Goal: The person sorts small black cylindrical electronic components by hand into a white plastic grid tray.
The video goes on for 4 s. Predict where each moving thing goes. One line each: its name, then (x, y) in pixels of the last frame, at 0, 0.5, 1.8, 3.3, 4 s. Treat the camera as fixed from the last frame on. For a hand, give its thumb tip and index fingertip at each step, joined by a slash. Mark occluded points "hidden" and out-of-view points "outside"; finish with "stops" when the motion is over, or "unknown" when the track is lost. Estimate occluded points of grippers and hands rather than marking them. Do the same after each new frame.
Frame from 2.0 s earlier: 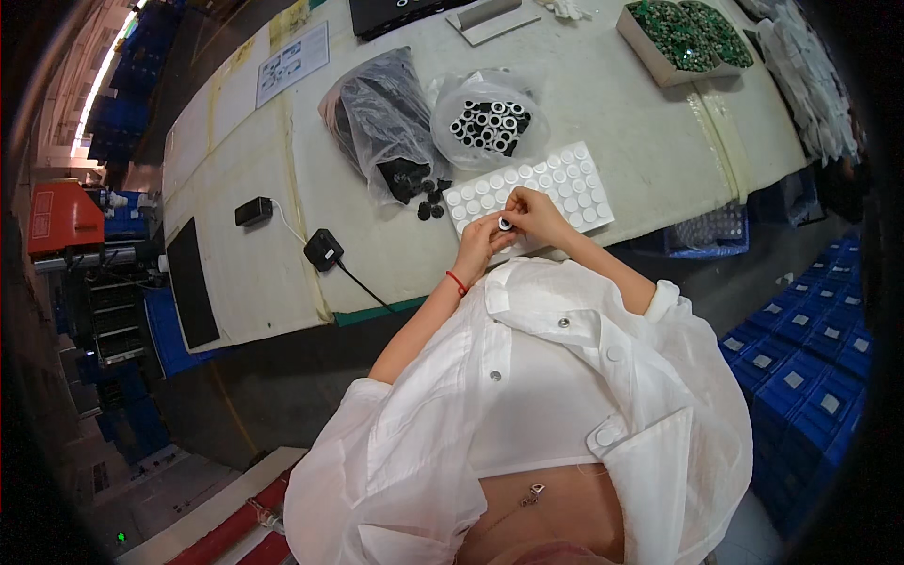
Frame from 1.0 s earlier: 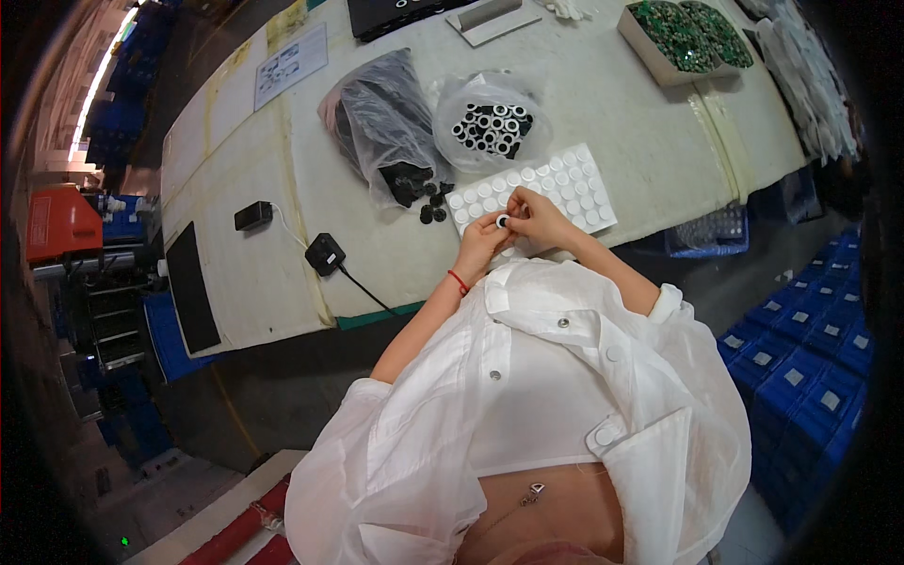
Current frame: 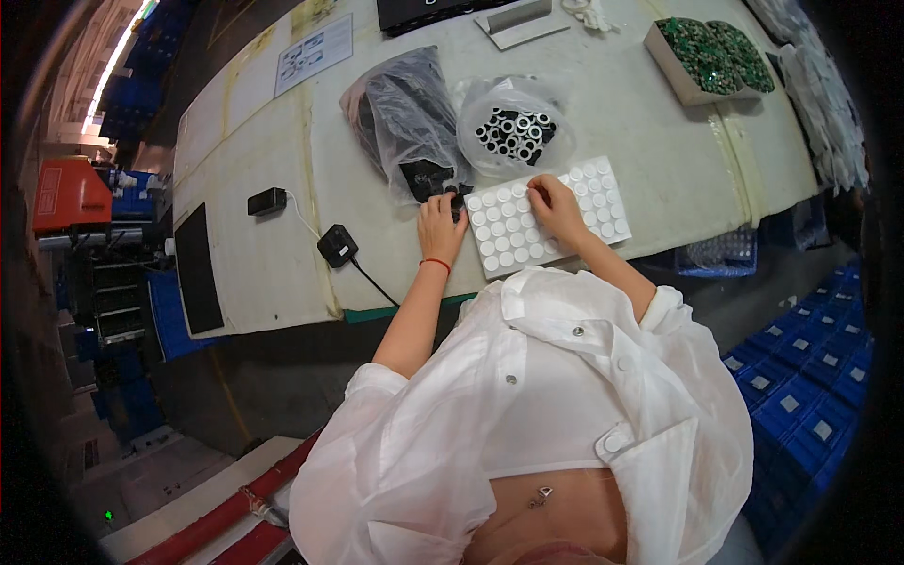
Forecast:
left hand: (463, 211)/(452, 195) (464, 210)/(456, 199) (459, 225)/(450, 236) (479, 252)/(485, 268) (470, 250)/(484, 255)
right hand: (532, 192)/(533, 187) (533, 194)/(533, 187) (534, 195)/(532, 189) (536, 280)/(524, 275) (519, 275)/(519, 270)

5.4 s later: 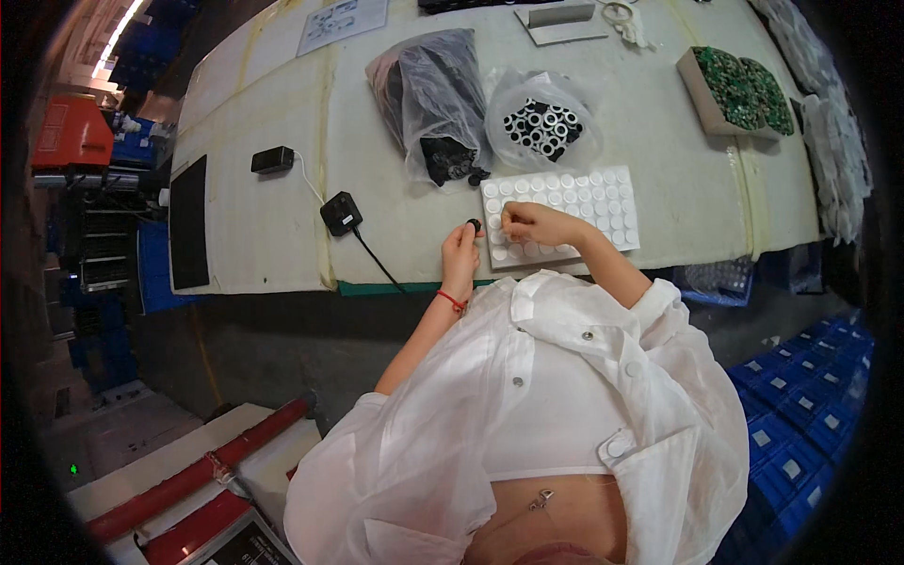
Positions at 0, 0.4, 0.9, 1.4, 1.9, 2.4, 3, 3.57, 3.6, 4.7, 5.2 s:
small black disc: (473, 225) (500, 225) (500, 226) (504, 218) hidden hidden hidden hidden hidden hidden hidden
small black disc: hidden hidden hidden hidden (481, 236) (480, 215) (487, 226) (507, 228) (507, 227) (511, 230) (503, 223)
left hand: (471, 225)/(481, 228) (489, 220)/(502, 234) (500, 230)/(508, 235) (508, 223)/(511, 220) (482, 221)/(490, 217) (482, 214)/(496, 217) (490, 229)/(498, 226) (508, 230)/(515, 220) (506, 230)/(514, 219) (508, 229)/(519, 216) (506, 229)/(512, 211)
right hand: (509, 232)/(510, 231) (500, 216)/(504, 216) (503, 218)/(508, 217) (512, 223)/(517, 217) (552, 150)/(552, 146) (516, 232)/(512, 226) (518, 238)/(517, 230) (511, 219)/(515, 218) stops

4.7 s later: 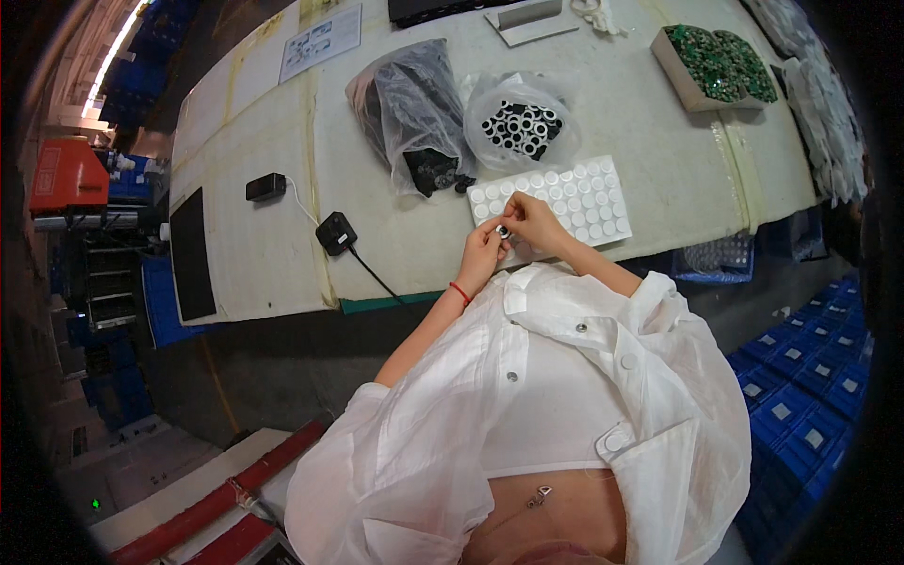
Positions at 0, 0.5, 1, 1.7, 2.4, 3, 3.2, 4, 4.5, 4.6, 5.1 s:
small black disc: (503, 232) (494, 226) (509, 202) hidden hidden hidden hidden hidden hidden hidden hidden
small black disc: hidden hidden hidden (486, 222) (495, 222) (510, 229) (510, 228) (509, 229) hidden hidden hidden
small black disc: hidden hidden hidden hidden hidden (502, 247) (504, 248) (495, 238) (489, 232) (485, 232) (495, 221)
white adhesive ring: (503, 232) (494, 226) (509, 202) hidden hidden hidden hidden hidden hidden hidden hidden
white adhesive ring: hidden hidden hidden hidden (518, 252) (510, 229) (510, 228) (509, 229) hidden hidden hidden
right hand: (504, 221)/(509, 217) (503, 227)/(507, 219) (500, 210)/(501, 205) (522, 232)/(520, 227) (525, 245)/(524, 240) (512, 220)/(516, 211) (513, 220)/(516, 210) (510, 229)/(511, 218) (540, 138)/(538, 138) (531, 167)/(530, 168) (528, 248)/(524, 243)

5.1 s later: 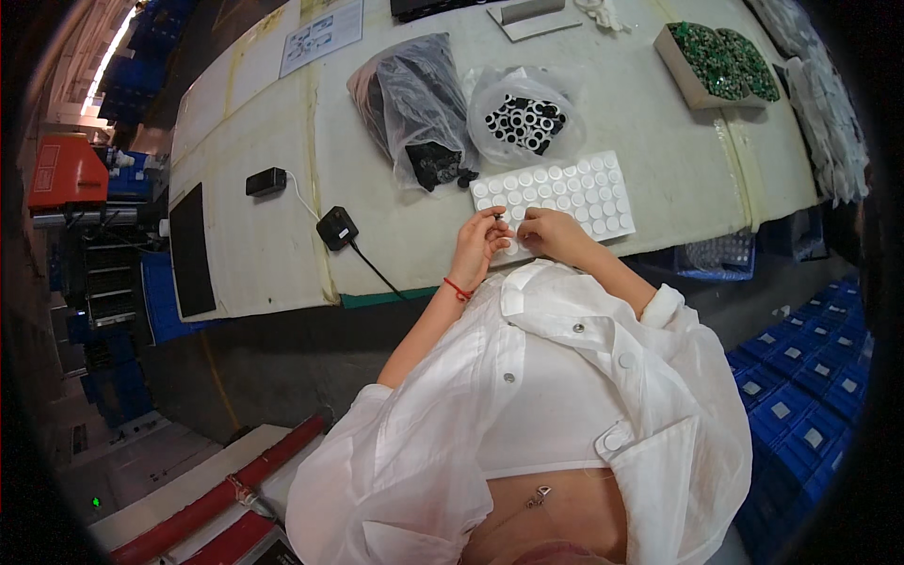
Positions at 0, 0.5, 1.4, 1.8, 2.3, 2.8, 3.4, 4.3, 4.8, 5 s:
small black disc: (497, 216) (500, 216) (518, 221) (513, 219) (511, 219) hidden hidden hidden hidden hidden
small black disc: hidden hidden hidden hidden hidden hidden hidden (436, 185) (486, 216) (485, 215)
left hand: (491, 218)/(501, 211) (499, 217)/(504, 210) (513, 222)/(523, 211) (514, 225)/(520, 213) (519, 227)/(514, 210) (505, 213)/(505, 205) (476, 160)/(453, 156) (430, 169)/(441, 172) (470, 193)/(494, 206) (474, 196)/(498, 207)
right hand: (530, 243)/(527, 238) (532, 245)/(529, 240) (517, 210)/(525, 207) (522, 218)/(528, 214) (515, 224)/(514, 217) (537, 183)/(537, 184) (537, 201)/(536, 195) (533, 197)/(534, 194) (490, 226)/(483, 210) (490, 222)/(485, 211)

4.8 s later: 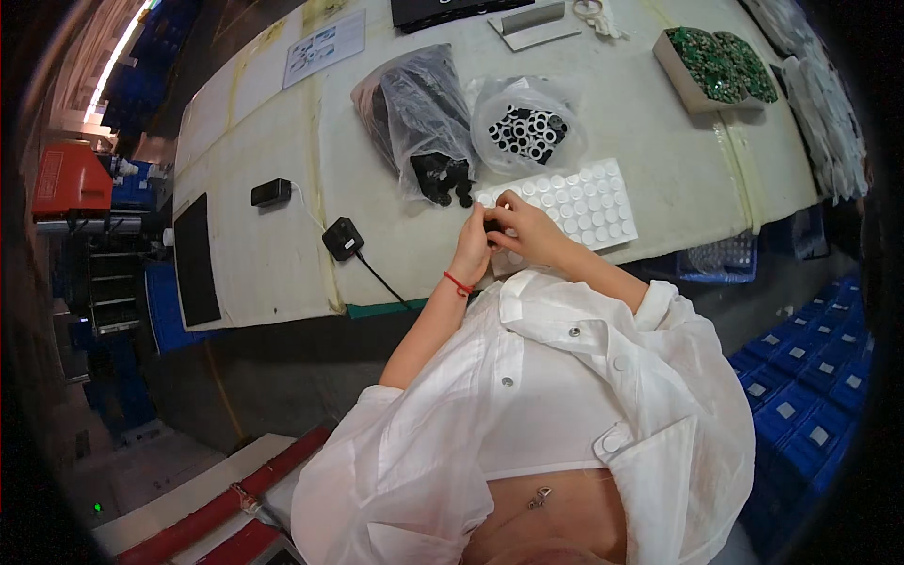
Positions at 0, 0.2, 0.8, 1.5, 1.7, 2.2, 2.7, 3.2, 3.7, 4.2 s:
small black disc: (490, 225) (490, 224) (468, 219) (473, 217) (482, 217) (496, 218) (513, 225) (512, 226) (512, 227) hidden
small black disc: hidden hidden hidden hidden hidden hidden (506, 248) (502, 243) (498, 238) (497, 225)
left hand: (474, 203)/(498, 215) (478, 205)/(502, 216) (472, 221)/(479, 208) (473, 219)/(482, 213) (477, 216)/(487, 212) (495, 219)/(503, 216) (508, 225)/(516, 232) (515, 233)/(519, 229) (517, 234)/(513, 222) (502, 220)/(507, 211)
right hand: (494, 235)/(487, 219) (495, 231)/(490, 220) (516, 255)/(514, 251) (517, 257)/(515, 254) (517, 257)/(512, 251) (522, 261)/(525, 258) (515, 218)/(519, 218) (516, 219)/(521, 217) (515, 229)/(517, 221) (553, 174)/(550, 173)

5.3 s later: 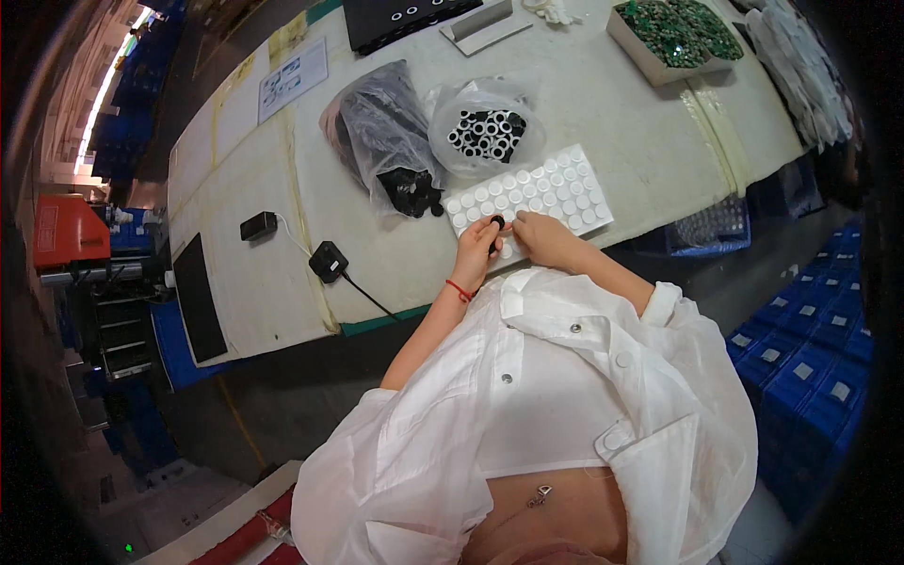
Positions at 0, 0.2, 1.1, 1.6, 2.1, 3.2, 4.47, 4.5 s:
left hand: (496, 223)/(503, 219) (498, 223)/(506, 221) (505, 228)/(510, 226) (507, 232)/(511, 224) (507, 230)/(505, 222) (516, 226)/(523, 225) stops
right hand: (526, 241)/(525, 236) (533, 247)/(529, 244) (512, 217)/(518, 212) (513, 223)/(520, 218) (502, 227)/(498, 215) (551, 231)/(554, 228) (519, 216)/(527, 215) (519, 217)/(527, 215)

